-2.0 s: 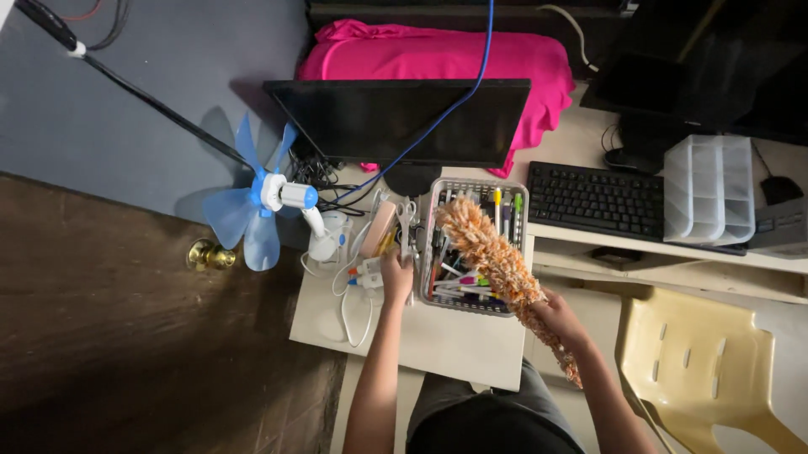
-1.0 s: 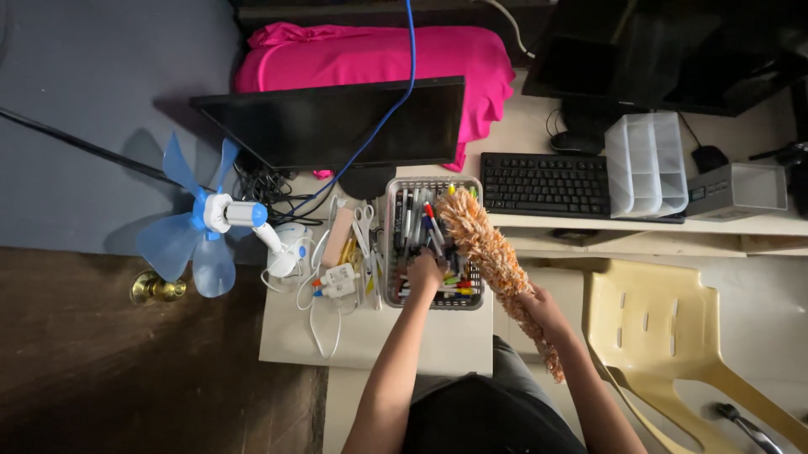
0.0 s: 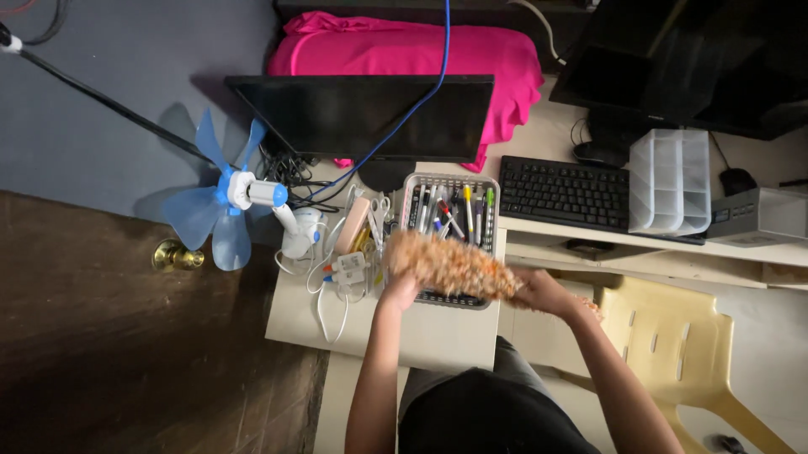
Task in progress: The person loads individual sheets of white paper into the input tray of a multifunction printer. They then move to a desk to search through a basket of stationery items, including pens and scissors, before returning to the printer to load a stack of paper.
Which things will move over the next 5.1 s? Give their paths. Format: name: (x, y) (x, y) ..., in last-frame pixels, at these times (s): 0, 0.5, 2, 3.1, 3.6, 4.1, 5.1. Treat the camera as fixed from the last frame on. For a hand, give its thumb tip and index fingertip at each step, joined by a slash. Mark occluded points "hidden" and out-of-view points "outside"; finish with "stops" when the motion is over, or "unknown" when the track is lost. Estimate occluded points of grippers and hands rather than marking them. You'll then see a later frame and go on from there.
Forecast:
orange fluffy duster: (477, 275) (487, 255) (494, 238) (462, 238) (460, 236) stops
white marker with purple cap: (442, 241) (438, 250) (419, 152) (419, 152) (419, 152) hidden hidden
left hand: (427, 258)/(432, 252) (424, 270)/(427, 281) (426, 234)/(423, 234) (391, 226)/(375, 209) (384, 232)/(381, 233) (400, 214)/(391, 213) (408, 218)/(396, 199)
right hand: (507, 291)/(507, 292) (503, 295)/(500, 279) (505, 266)/(500, 258) (477, 265)/(473, 254) (472, 265)/(468, 254) (472, 266)/(474, 252) (469, 264)/(474, 248)

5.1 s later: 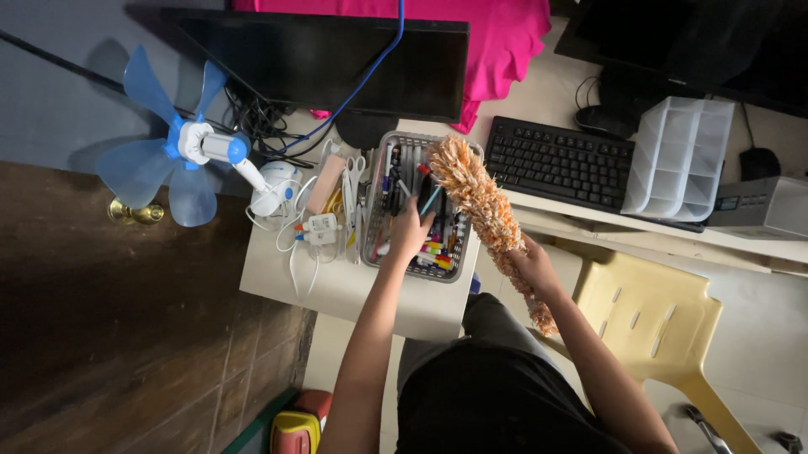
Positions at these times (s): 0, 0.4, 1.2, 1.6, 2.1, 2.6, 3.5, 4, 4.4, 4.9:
orange fluffy duster: (491, 227) (466, 241) (460, 280) (458, 288) (475, 240) (425, 261) (385, 260) hidden hidden hidden
teal pen: (429, 202) (423, 209) (410, 226) (402, 241) (395, 255) (358, 272) hidden hidden hidden hidden
left hand: (433, 213)/(416, 195) (409, 214)/(414, 204) (406, 242)/(428, 228) (426, 258)/(445, 237) (391, 257)/(400, 256) (388, 285)/(371, 276) (575, 356)/(583, 348) (706, 445)/(710, 438) outside outside
right hand: (509, 250)/(510, 231) (501, 264)/(495, 251) (501, 291)/(492, 278) (500, 304)/(492, 289) (482, 265)/(489, 244) (458, 288)/(456, 250) (596, 401)/(626, 373) outside outside outside

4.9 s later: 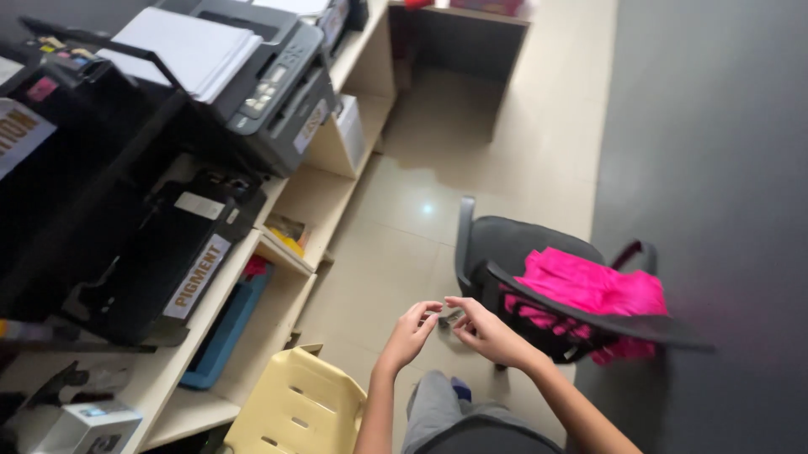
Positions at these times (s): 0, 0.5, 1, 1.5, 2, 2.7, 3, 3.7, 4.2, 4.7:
left hand: (435, 317)/(440, 307) (375, 210)/(379, 205) (372, 130)/(377, 130) (423, 61)/(428, 64) (471, 10)/(475, 14) outside outside/(502, 2) outside/(486, 11) outside/(489, 8) outside/(500, 6)
right hand: (457, 332)/(447, 301) (401, 228)/(394, 195) (397, 146)/(402, 117) (444, 85)/(453, 67) (485, 18)/(495, 7) outside outside outside stops

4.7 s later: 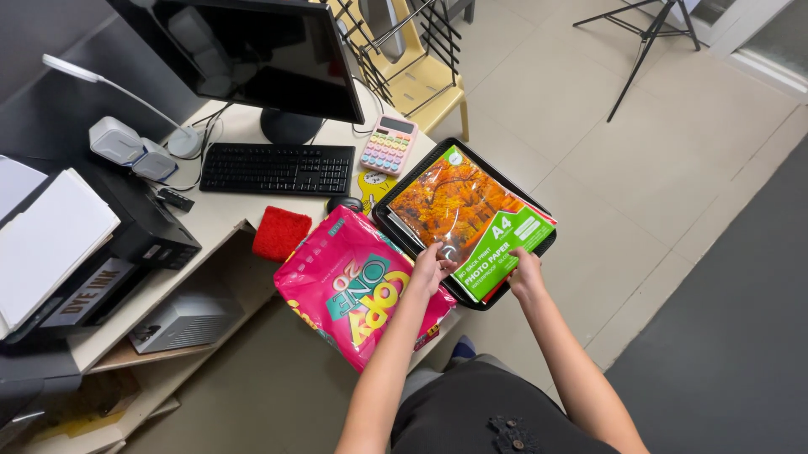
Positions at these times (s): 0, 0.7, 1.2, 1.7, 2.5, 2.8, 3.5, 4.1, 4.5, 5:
green and orange A4 photo paper packs: (470, 222) (472, 211) (371, 235) (346, 285) (338, 269) stops
stack of white and cream sheets: (48, 246) (48, 246) (48, 246) (48, 246) (48, 246) (48, 246) (48, 246) outside outside outside
left hand: (440, 242)/(443, 249) (431, 230)/(430, 235) (349, 271)/(330, 255) (341, 310)/(320, 301) (237, 335)/(248, 326) (157, 343)/(172, 332) (89, 305)/(107, 298) (87, 313)/(96, 310) (67, 324)/(89, 318) outside
right hand: (512, 251)/(513, 243) (505, 228)/(509, 217) (423, 269)/(421, 258) (402, 313)/(402, 309) (246, 343)/(243, 336) (175, 317)/(169, 310) (38, 239)/(31, 217) (63, 252)/(70, 222) (74, 252)/(101, 232) (16, 215)/(17, 190)

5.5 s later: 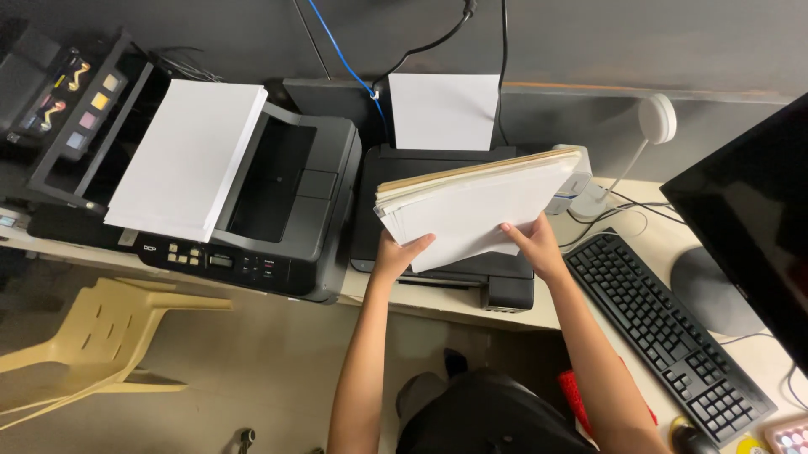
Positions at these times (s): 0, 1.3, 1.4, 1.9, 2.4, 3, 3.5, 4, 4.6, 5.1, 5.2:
stack of white and cream sheets: (473, 208) (425, 362) (437, 380) outside outside outside stops
left hand: (431, 237)/(423, 218) (408, 363)/(406, 353) (416, 374)/(414, 361) outside/(517, 438) outside outside outside (377, 395)/(380, 378) (292, 285)/(291, 272) (252, 250)/(234, 224) (242, 240)/(223, 215)
right hand: (503, 225)/(515, 201) (477, 362)/(498, 352) (488, 381)/(508, 374) outside outside outside outside/(520, 444) (388, 410)/(385, 374) (321, 272)/(310, 236) (274, 236)/(265, 217) (267, 228)/(263, 213)

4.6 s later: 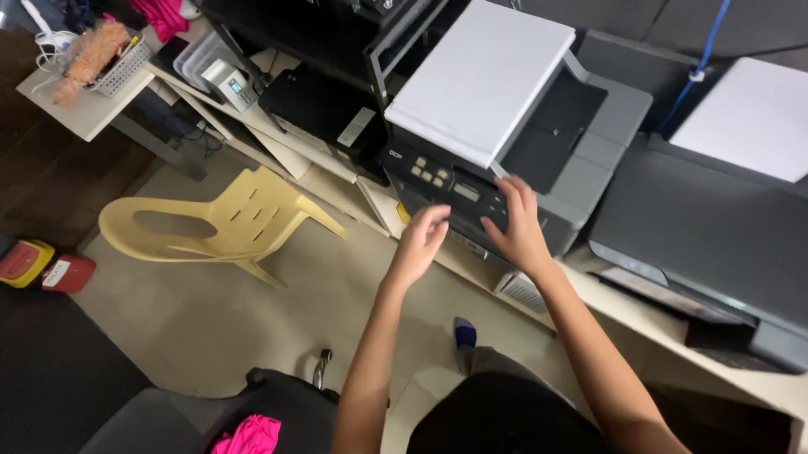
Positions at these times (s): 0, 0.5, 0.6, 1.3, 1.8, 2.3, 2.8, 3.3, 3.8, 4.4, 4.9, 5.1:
stack of long white paper: (481, 81) (481, 81) (448, 70) (423, 80) (406, 127) (410, 164) (478, 248) outside outside outside outside outside
left hand: (446, 224)/(446, 208) (412, 168)/(405, 131) (403, 153)/(396, 115) (378, 143)/(388, 117) (347, 181)/(362, 152) (324, 156)/(333, 144) (418, 235)/(428, 217) outside outside outside outside outside
right hand: (485, 221)/(498, 179) (447, 161)/(448, 135) (443, 149)/(446, 129) (483, 150)/(453, 142) (458, 152)/(437, 156) (439, 194)/(459, 169) (512, 299)/(536, 262) outside outside outside outside outside

